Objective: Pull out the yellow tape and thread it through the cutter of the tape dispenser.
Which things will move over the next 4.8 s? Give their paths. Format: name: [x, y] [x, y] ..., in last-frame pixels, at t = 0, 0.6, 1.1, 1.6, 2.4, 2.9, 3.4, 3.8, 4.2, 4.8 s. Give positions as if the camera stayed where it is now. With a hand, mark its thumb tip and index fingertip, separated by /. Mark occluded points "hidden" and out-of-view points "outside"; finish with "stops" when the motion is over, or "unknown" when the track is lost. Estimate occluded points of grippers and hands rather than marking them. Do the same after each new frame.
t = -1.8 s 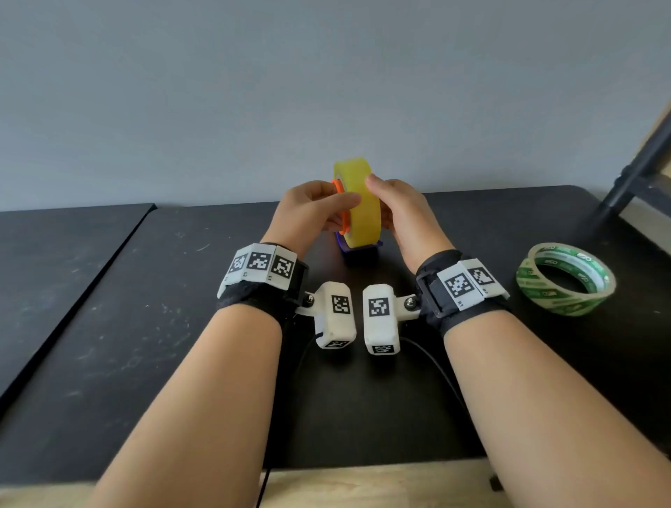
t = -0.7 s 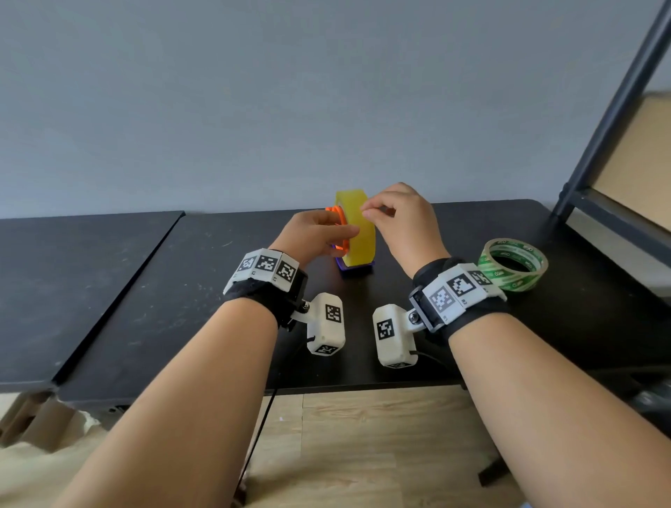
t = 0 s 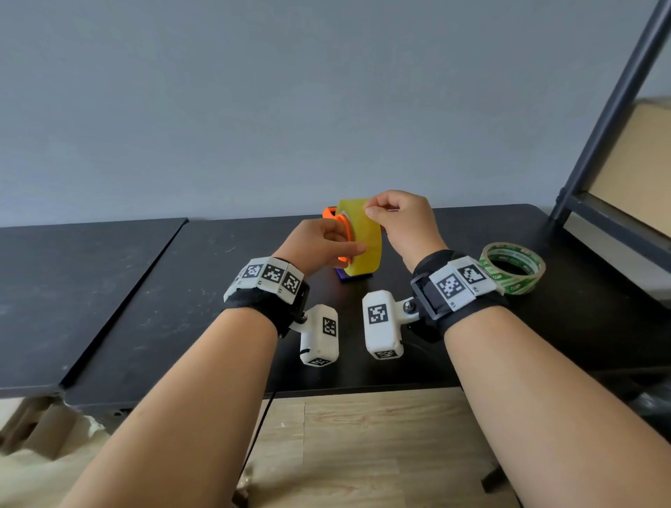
orange and blue tape dispenser with yellow tape roll: [358, 239] [355, 243] [362, 226] [362, 228] [365, 237] [367, 235] [371, 234] [367, 235] [373, 232] [378, 228]
left hand: [365, 247]/[353, 248] [337, 219]/[347, 231] [349, 236]/[357, 240] [359, 252]/[366, 243] [362, 222]/[365, 233] [366, 225]/[372, 236] [372, 216]/[366, 234] [363, 220]/[367, 229] [361, 220]/[364, 226] [378, 239]/[364, 213]
right hand: [370, 206]/[364, 207] [368, 211]/[364, 213] [370, 199]/[365, 203] [374, 197]/[368, 202] [385, 199]/[370, 201] [379, 207]/[377, 210] [396, 207]/[392, 216] [402, 200]/[397, 204] [410, 205]/[404, 208] [409, 194]/[408, 201]

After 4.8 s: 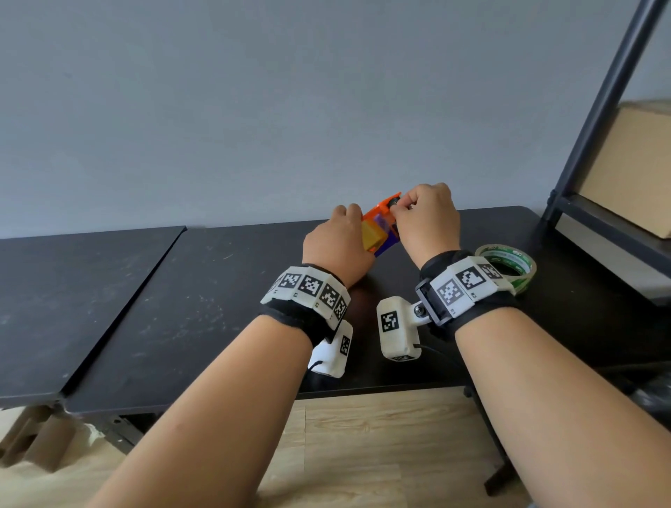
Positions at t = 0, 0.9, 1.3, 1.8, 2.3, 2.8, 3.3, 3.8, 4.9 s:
orange and blue tape dispenser with yellow tape roll: [372, 233] [366, 235] [361, 238] [358, 237] [357, 239] [355, 238] [345, 237] [348, 237] [361, 232]
left hand: [372, 243]/[357, 218] [359, 242]/[349, 216] [354, 245]/[352, 210] [358, 251]/[347, 221] [357, 252]/[347, 220] [357, 251]/[346, 220] [349, 247]/[334, 219] [353, 248]/[337, 219] [339, 233]/[332, 196]
right hand: [401, 199]/[400, 206] [420, 195]/[415, 197] [424, 195]/[423, 194] [417, 204]/[412, 196] [402, 220]/[399, 219] [397, 219]/[392, 216] [383, 207]/[376, 217] [390, 242]/[381, 234] [386, 253]/[369, 237]

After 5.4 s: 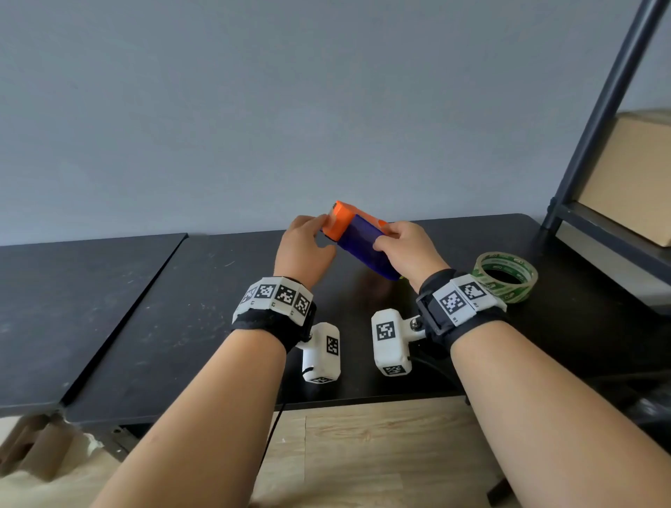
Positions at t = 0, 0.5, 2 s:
orange and blue tape dispenser with yellow tape roll: [362, 240] [352, 250] [374, 255]
left hand: [330, 244]/[328, 214] [329, 243]/[328, 255] [354, 257]/[367, 250]
right hand: [375, 241]/[378, 227] [363, 253]/[364, 244] [439, 251]/[439, 234]

